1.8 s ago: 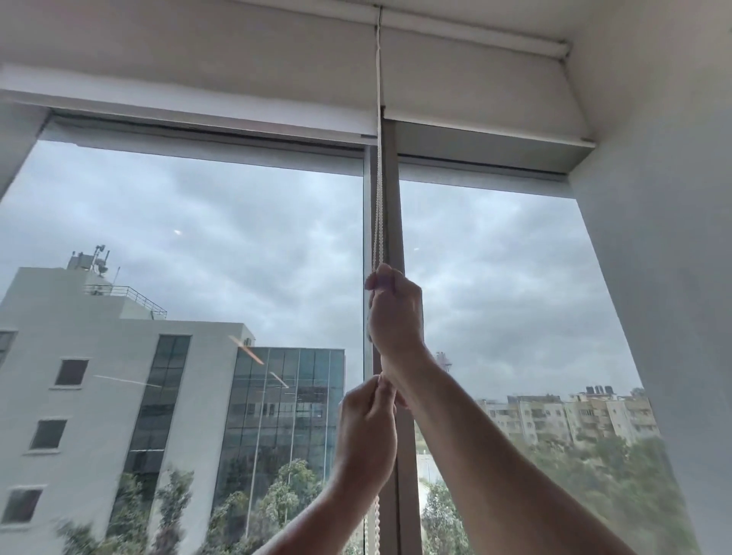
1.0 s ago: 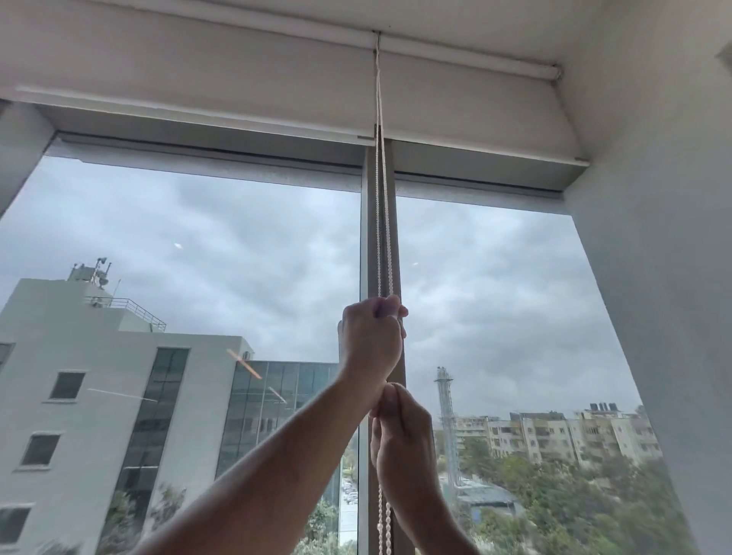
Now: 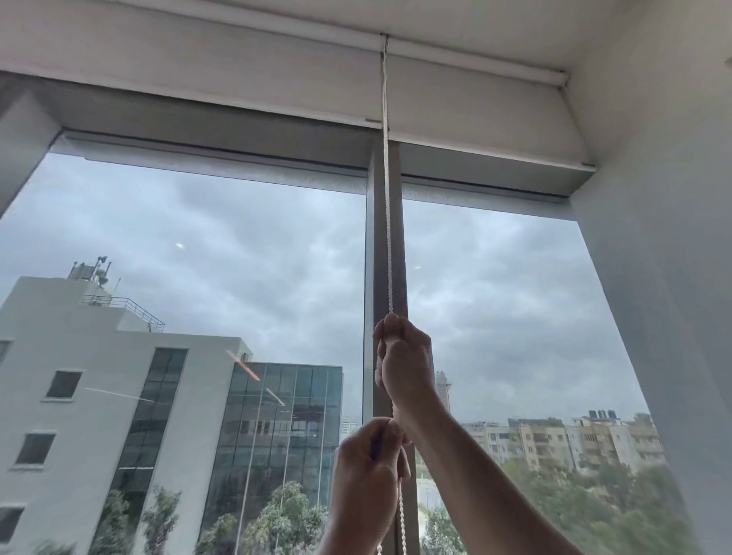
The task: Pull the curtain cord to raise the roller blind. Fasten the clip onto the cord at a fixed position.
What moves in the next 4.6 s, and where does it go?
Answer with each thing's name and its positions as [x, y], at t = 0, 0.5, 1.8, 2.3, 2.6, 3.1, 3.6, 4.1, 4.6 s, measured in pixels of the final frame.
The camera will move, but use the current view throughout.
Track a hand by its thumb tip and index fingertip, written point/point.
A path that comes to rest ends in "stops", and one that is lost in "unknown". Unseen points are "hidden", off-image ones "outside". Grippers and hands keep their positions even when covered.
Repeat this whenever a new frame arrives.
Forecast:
white beaded cord: [393, 355] [390, 414] outside outside outside outside outside outside outside
white roller blind: [200, 57] [226, 100] hidden hidden hidden hidden hidden hidden hidden
left hand: [395, 426]/[413, 456] [408, 451]/[420, 474] outside outside outside outside outside outside outside
right hand: [388, 342]/[369, 343] [398, 363]/[378, 365] outside outside outside outside outside outside outside

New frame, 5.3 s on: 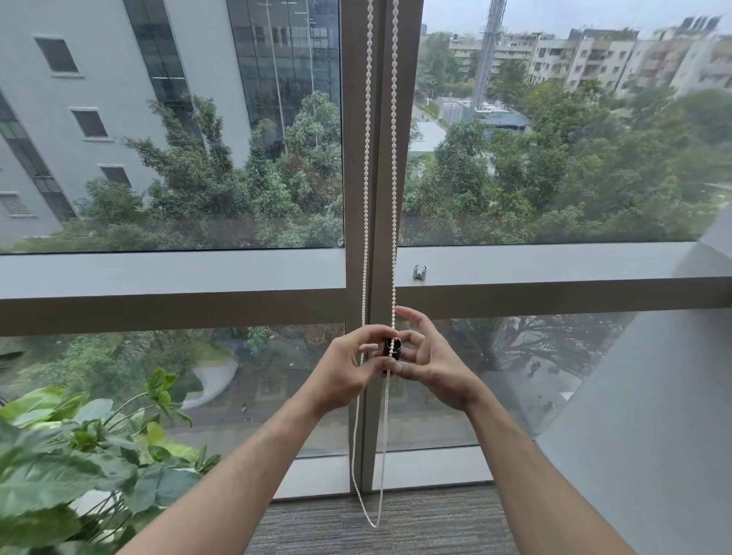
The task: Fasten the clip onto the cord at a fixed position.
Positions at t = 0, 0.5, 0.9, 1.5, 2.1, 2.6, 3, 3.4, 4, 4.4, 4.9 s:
white beaded cord: [393, 280] [377, 273] [370, 268] [372, 261] [369, 272] [369, 271] [360, 274] [352, 277] [356, 276] [356, 277] [364, 280]
black cylindrical cord weight: [392, 348] [382, 336] [382, 334] [381, 338] [382, 341] [376, 350] [371, 355] [365, 351] [356, 354] [356, 361] [357, 361]
small silver clip: [420, 272] [420, 272] [420, 272] [414, 286] [405, 327] [391, 332] [375, 338] [366, 336] [359, 337] stops
left hand: [391, 358]/[398, 334] [384, 341]/[384, 314] [382, 341]/[383, 316] [384, 347]/[384, 322] [387, 352]/[385, 325] [383, 359]/[383, 331] [378, 363]/[379, 338] [372, 362]/[371, 336] [368, 363]/[367, 337] [369, 363]/[371, 336] [370, 365]/[366, 339]
right hand: [387, 367]/[392, 313] [400, 323]/[401, 308] [417, 271]/[435, 261] [407, 289]/[418, 288] [393, 336]/[396, 318] [389, 345]/[385, 325] [378, 333]/[371, 328] [370, 333]/[362, 321] [357, 335]/[357, 325] [368, 339]/[361, 330] [366, 336]/[363, 329]

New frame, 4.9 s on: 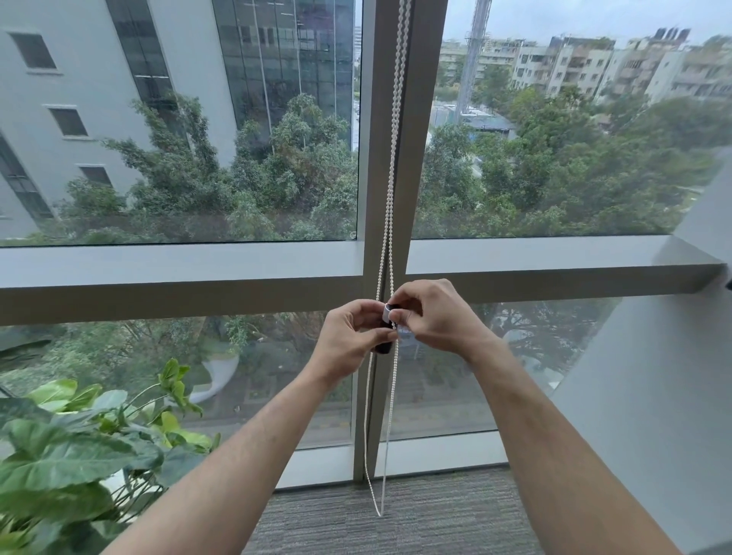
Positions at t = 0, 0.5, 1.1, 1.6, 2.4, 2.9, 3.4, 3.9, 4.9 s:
white beaded cord: [389, 263] [383, 259] [387, 259] [383, 285] [356, 359] [357, 399] [362, 436] [368, 468] [366, 429]
black cylindrical cord weight: [385, 332] [384, 331] [382, 339] [377, 392] [371, 457] [389, 505] [398, 534] [388, 554] [355, 524]
small silver clip: [388, 315] [384, 315] [383, 331] [374, 386] [363, 461] [380, 509] [390, 535] [382, 552] [355, 521]
left hand: [396, 337]/[391, 314] [393, 335]/[386, 319] [392, 349]/[386, 327] [375, 356]/[379, 353] [351, 421]/[349, 419] [357, 457]/[356, 458] [366, 480]/[366, 478] [370, 493]/[371, 489] [364, 502]/[363, 500]
right hand: [392, 312]/[389, 306] [386, 314]/[389, 308] [380, 323]/[374, 334] [364, 373]/[368, 359] [353, 469]/[369, 446] [368, 516]/[384, 497] [378, 539]/[391, 529] [372, 548]/[378, 552] [369, 504]/[368, 484]

